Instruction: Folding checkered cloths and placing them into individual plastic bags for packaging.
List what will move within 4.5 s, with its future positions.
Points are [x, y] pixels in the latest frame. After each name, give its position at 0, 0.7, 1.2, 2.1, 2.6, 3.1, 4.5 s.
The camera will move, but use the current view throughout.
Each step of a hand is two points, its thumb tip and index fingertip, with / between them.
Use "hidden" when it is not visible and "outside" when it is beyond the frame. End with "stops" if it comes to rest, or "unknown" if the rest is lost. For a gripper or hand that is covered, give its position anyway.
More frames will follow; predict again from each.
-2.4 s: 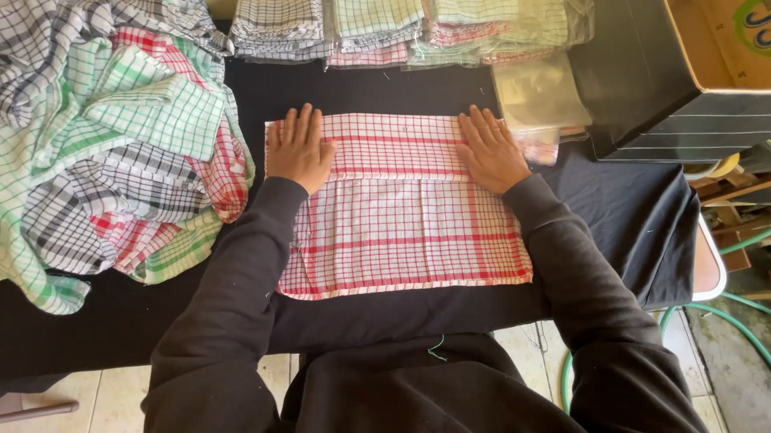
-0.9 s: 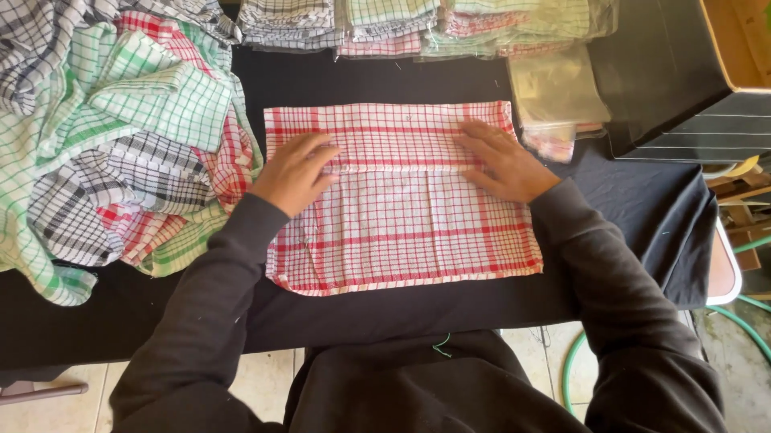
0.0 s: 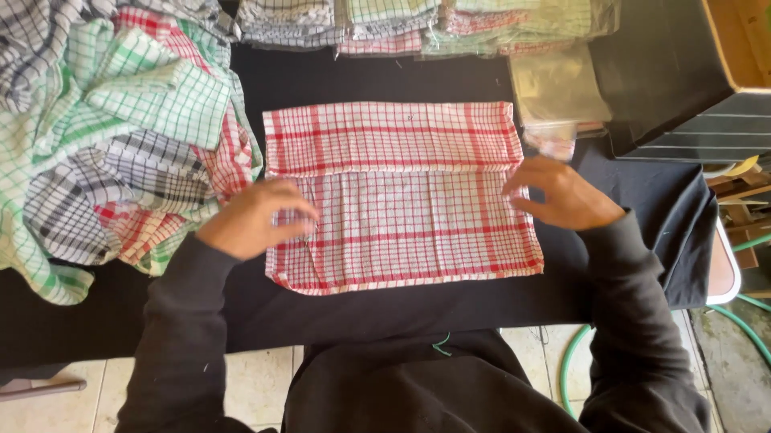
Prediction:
red and white checkered cloth: [400, 196] [399, 180] [396, 152] [388, 147] stops
left hand: [311, 227]/[313, 221] [290, 236]/[292, 233] [284, 122]/[281, 120] [270, 114]/[269, 114] [300, 115]/[311, 110] [325, 115]/[320, 120] [312, 140]/[294, 110]
right hand: [508, 202]/[503, 191] [539, 212]/[536, 211] [510, 117]/[507, 114] [506, 109]/[506, 111] [472, 110]/[460, 98] [451, 109]/[454, 111] [468, 128]/[475, 98]

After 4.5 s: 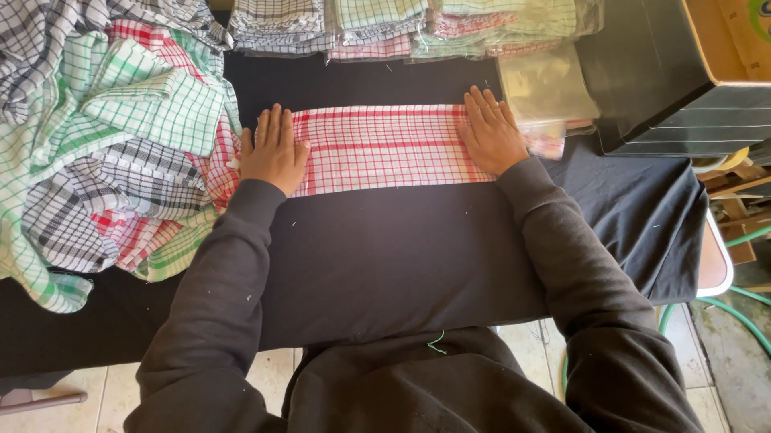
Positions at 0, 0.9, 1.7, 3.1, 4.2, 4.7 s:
red and white checkered cloth: [383, 148] [385, 148] [429, 145] [448, 142] stops
left hand: [305, 142]/[287, 114] [283, 135]/[266, 122] [395, 97]/[383, 70] [397, 177]/[404, 161] [405, 169]/[414, 136] [418, 180]/[414, 144]
right hand: [460, 127]/[466, 97] [356, 207]/[335, 181] [404, 119]/[385, 118] [490, 128]/[501, 124] [443, 142]/[438, 119] [452, 138]/[466, 106]

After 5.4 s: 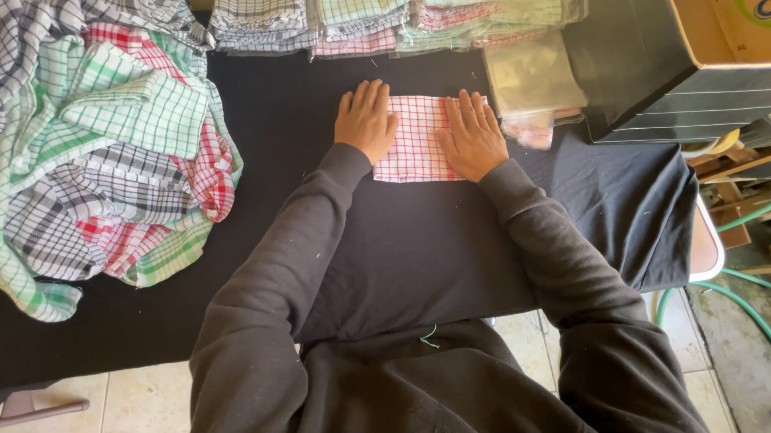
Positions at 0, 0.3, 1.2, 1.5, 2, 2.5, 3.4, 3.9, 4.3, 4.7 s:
left hand: [396, 115]/[386, 86] [403, 102]/[389, 95] [402, 99]/[382, 95] [403, 107]/[392, 99] [406, 116]/[401, 99] [410, 114]/[384, 105] [403, 85]/[373, 97] [400, 105]/[370, 108] [408, 100]/[401, 106] [413, 98]/[377, 107]
right hand: [439, 134]/[448, 100] [420, 149]/[415, 114] [399, 182]/[382, 145] [399, 181]/[380, 145] [398, 181]/[381, 145] [399, 180]/[381, 145] [399, 180]/[382, 145] [400, 180]/[382, 146] [441, 120]/[435, 88] [451, 104]/[452, 103]

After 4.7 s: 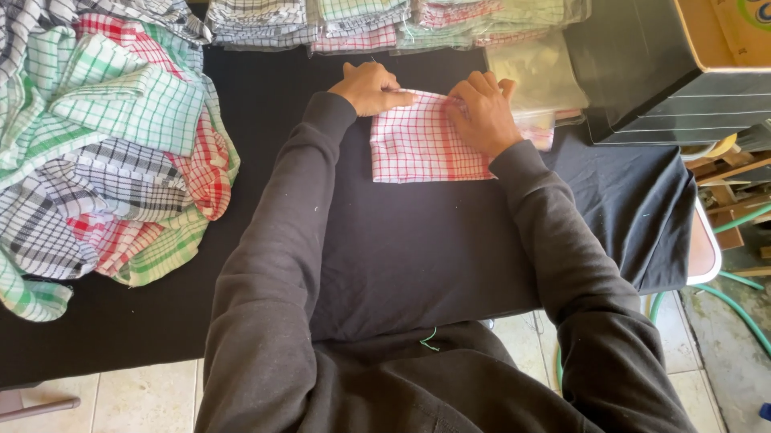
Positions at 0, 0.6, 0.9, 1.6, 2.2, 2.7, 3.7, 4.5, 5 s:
red and white checkered cloth: [434, 137] [433, 137] [433, 137] [433, 137] [432, 139] [434, 138] [388, 133] [389, 132] [416, 141]
left hand: [416, 97]/[379, 105] [398, 101]/[365, 98] [393, 101]/[369, 104] [399, 85]/[372, 91] [402, 109]/[378, 85] [390, 97]/[367, 75] [347, 124]/[335, 69] [360, 106]/[355, 48] [423, 98]/[418, 83]
right hand: [454, 104]/[455, 103] [466, 101]/[466, 103] [466, 98]/[458, 88] [393, 184]/[366, 158] [443, 110]/[444, 88] [387, 190]/[391, 142] [403, 154]/[399, 116] [417, 137]/[406, 128] [413, 128]/[422, 116]

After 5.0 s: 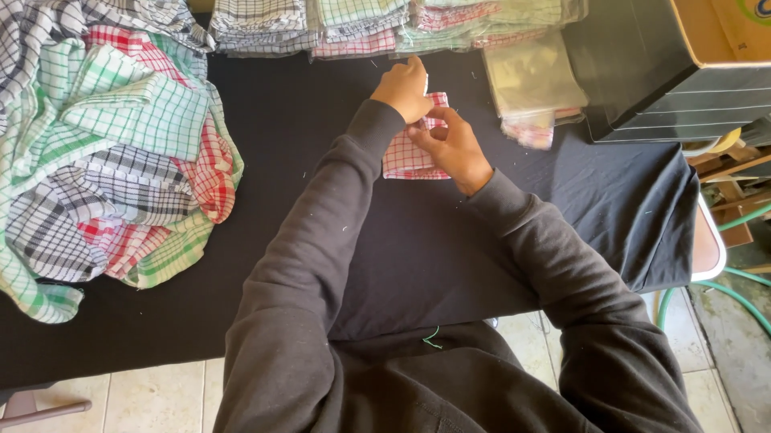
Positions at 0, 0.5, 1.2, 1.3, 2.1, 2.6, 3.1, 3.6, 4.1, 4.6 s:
clear plastic bag: hidden hidden hidden hidden [531, 78] [530, 76] [528, 76] [485, 68] [464, 82] [477, 75]
left hand: [422, 100]/[416, 84] [412, 100]/[417, 98] [435, 190]/[435, 160] [434, 193]/[441, 162] [383, 130]/[376, 113] [385, 133]/[376, 118] [385, 133]/[376, 118] [438, 89]/[427, 39] [410, 68]/[413, 74] [467, 80]/[447, 96]
right hand: [411, 129]/[420, 117] [437, 146]/[440, 136] [408, 144]/[392, 122] [414, 132]/[396, 111] [516, 95]/[513, 100] [512, 101]/[516, 92] [548, 77]/[549, 46] [539, 55]/[532, 62] [517, 66]/[507, 88] [475, 95]/[471, 54]

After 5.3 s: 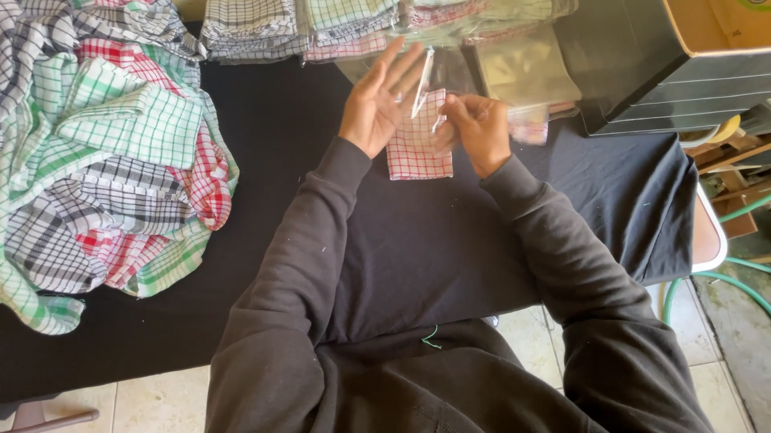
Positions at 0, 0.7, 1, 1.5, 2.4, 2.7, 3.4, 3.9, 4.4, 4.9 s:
clear plastic bag: [416, 87] [372, 83] [377, 79] [386, 76] [390, 78] [384, 78] [400, 82] [408, 87] [387, 77] [341, 81]
left hand: [381, 65]/[401, 40] [335, 62]/[352, 45] [341, 61]/[358, 42] [354, 65]/[371, 49] [362, 66]/[376, 48] [341, 55]/[380, 48] [363, 63]/[382, 57] [341, 57]/[360, 55] [388, 75]/[385, 37] [318, 58]/[315, 31]
right hand: [446, 98]/[440, 116] [453, 108]/[432, 89] [446, 110]/[416, 87] [464, 105]/[435, 97] [458, 113]/[420, 94] [432, 118]/[408, 99] [427, 117]/[410, 91] [412, 126]/[402, 96] [403, 130]/[406, 83] [438, 111]/[454, 100]

